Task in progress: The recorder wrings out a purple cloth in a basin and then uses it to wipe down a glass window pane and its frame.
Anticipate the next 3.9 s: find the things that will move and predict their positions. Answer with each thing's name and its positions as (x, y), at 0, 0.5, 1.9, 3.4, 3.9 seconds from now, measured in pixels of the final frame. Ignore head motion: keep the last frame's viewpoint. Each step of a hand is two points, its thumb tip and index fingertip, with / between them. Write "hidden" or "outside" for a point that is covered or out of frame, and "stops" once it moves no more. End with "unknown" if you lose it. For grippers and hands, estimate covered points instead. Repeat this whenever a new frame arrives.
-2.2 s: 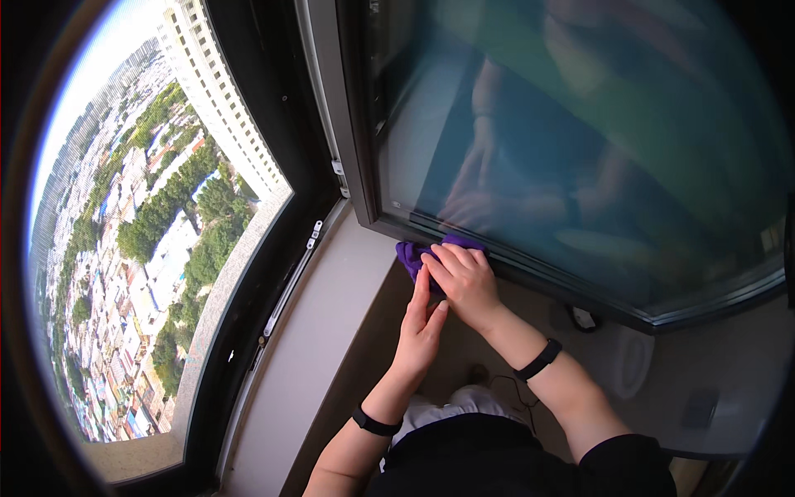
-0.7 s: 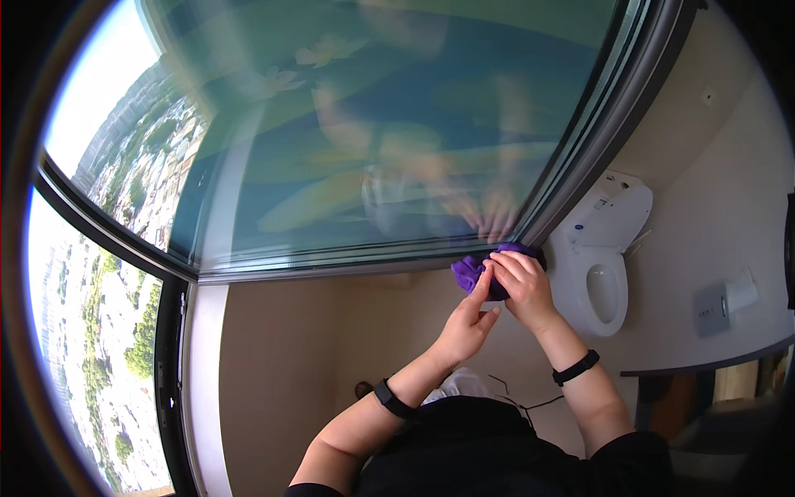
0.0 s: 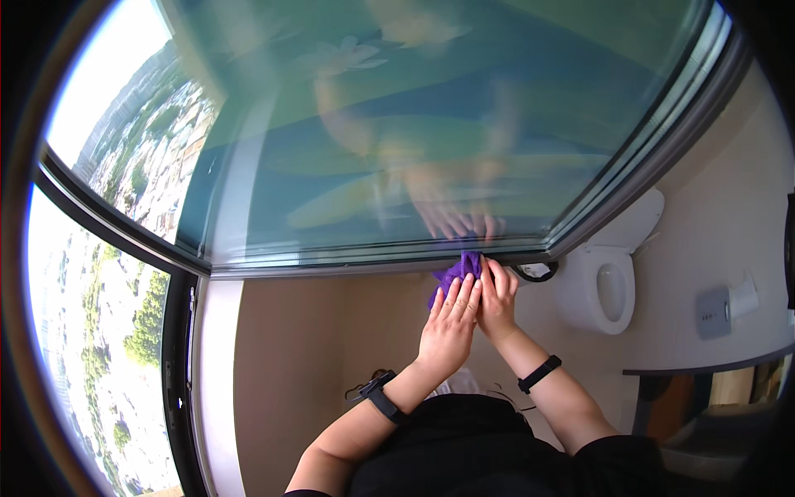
purple cloth: (457, 273) (396, 270) (384, 281) (362, 284) (417, 288)
left hand: (473, 321)/(476, 281) (417, 322)/(407, 279) (400, 319)/(390, 276) (391, 315)/(367, 277) (427, 319)/(418, 275)
right hand: (473, 282)/(481, 256) (417, 280)/(407, 257) (418, 291)/(394, 260) (381, 286)/(362, 262) (441, 282)/(424, 257)

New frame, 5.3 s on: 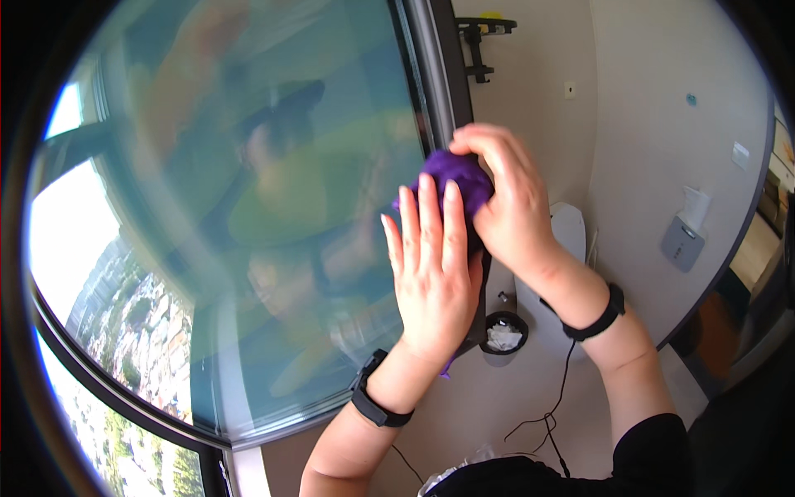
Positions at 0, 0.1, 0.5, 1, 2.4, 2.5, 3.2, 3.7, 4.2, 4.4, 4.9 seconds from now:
purple cloth: (452, 181) (446, 117) (485, 162) (474, 219) (436, 148) (420, 155) (374, 6) (269, 31) (147, 108) (124, 136) (82, 204)
left hand: (470, 250)/(445, 181) (456, 206)/(441, 119) (467, 159)/(469, 82) (471, 259)/(473, 210) (399, 28)/outside (394, 12)/outside unknown
right hand: (488, 176)/(465, 143) (481, 107)/(459, 77) (482, 73)/(474, 49) (480, 199)/(484, 176) (419, 70)/outside (405, 70)/outside unknown

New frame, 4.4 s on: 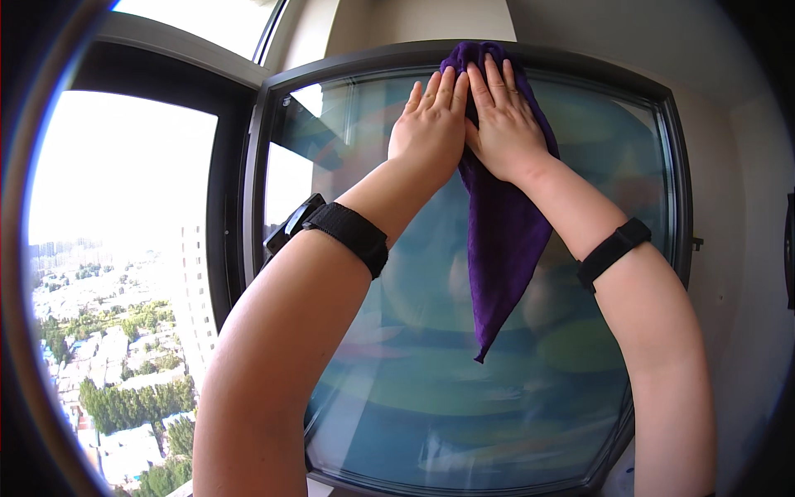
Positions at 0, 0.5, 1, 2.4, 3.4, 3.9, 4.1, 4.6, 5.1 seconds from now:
purple cloth: (499, 214) (404, 214) (346, 229) (314, 287) (333, 279) (383, 241) (409, 220) (497, 244) (445, 214)
left hand: (451, 115)/(463, 69) (349, 127)/(354, 83) (297, 153)/(296, 116) (308, 310)/(298, 282) (339, 315)/(323, 277) (385, 276)/(374, 234) (414, 249)/(410, 206) (507, 220)/(516, 174) (453, 168)/(453, 122)

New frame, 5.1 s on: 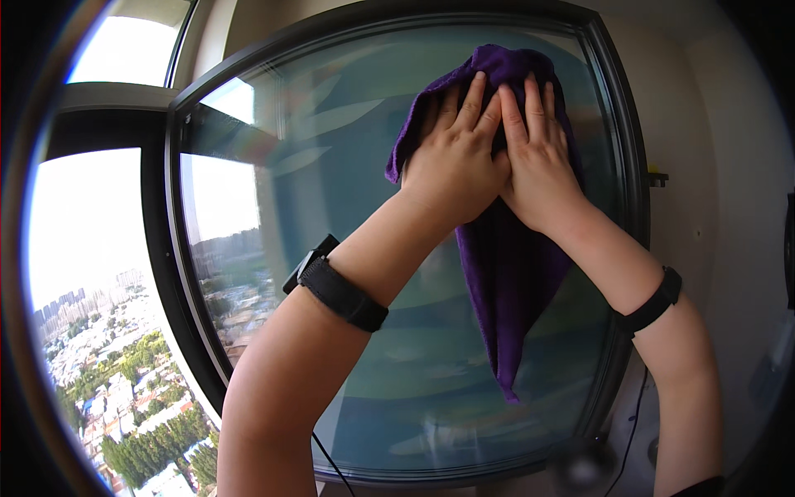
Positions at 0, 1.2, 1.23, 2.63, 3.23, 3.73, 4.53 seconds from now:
purple cloth: (499, 211) (253, 335) (253, 343) (499, 341) (589, 354) (562, 426) (433, 466)
left hand: (506, 149)/(496, 87) (237, 307)/(211, 269) (237, 312)/(211, 275) (515, 377)/(483, 334) (599, 376)/(601, 340) (569, 442)/(572, 423) (442, 483)/(426, 466)
right hand: (494, 158)/(506, 84) (234, 298)/(206, 264) (234, 305)/(206, 270) (509, 369)/(493, 346) (593, 373)/(597, 349) (565, 435)/(573, 418) (442, 475)/(427, 465)

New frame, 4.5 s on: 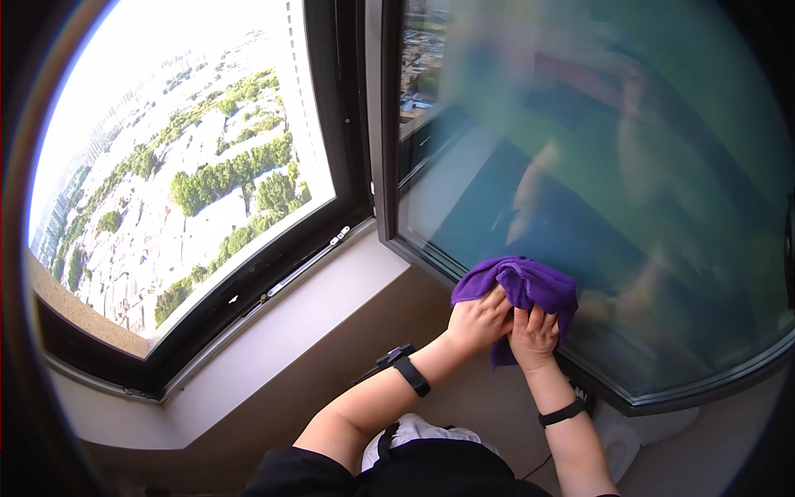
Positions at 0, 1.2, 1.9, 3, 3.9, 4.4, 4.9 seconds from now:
purple cloth: (522, 288) (397, 241) (362, 248) (289, 311) (208, 381) (187, 404) (184, 398)
left hand: (515, 315)/(517, 283) (405, 271)/(396, 250) (390, 274)/(377, 239) (323, 335)/(283, 310) (238, 387)/(201, 380) (214, 409)/(185, 407) (210, 402)/(180, 398)
right hand: (518, 305)/(518, 283) (406, 270)/(397, 253) (381, 277)/(373, 253) (299, 343)/(288, 320) (225, 405)/(208, 391) (204, 433)/(190, 419) (206, 425)/(189, 410)

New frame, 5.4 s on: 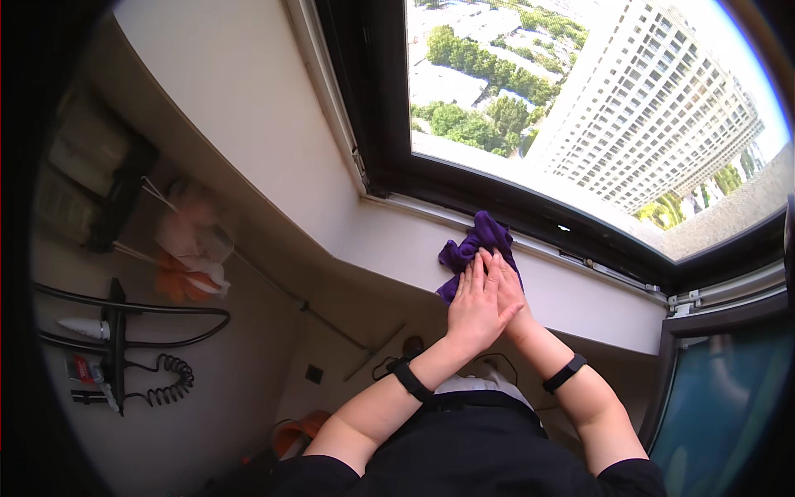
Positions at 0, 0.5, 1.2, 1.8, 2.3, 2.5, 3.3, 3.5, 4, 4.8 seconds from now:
purple cloth: (479, 248) (508, 279) (491, 266) (443, 253) (401, 242) (382, 236) (398, 290) (444, 301) (483, 265) (572, 281)
left hand: (517, 299)/(492, 250) (468, 262)/(467, 246) (463, 243)/(462, 241) (405, 249)/(405, 242) (376, 252)/(373, 245) (365, 252)/(362, 243) (377, 236)/(375, 228) (391, 232)/(392, 229) (401, 225)/(405, 211) (556, 304)/(568, 269)
right hand: (479, 278)/(476, 255) (538, 286)/(531, 270) (486, 292)/(494, 248) unknown

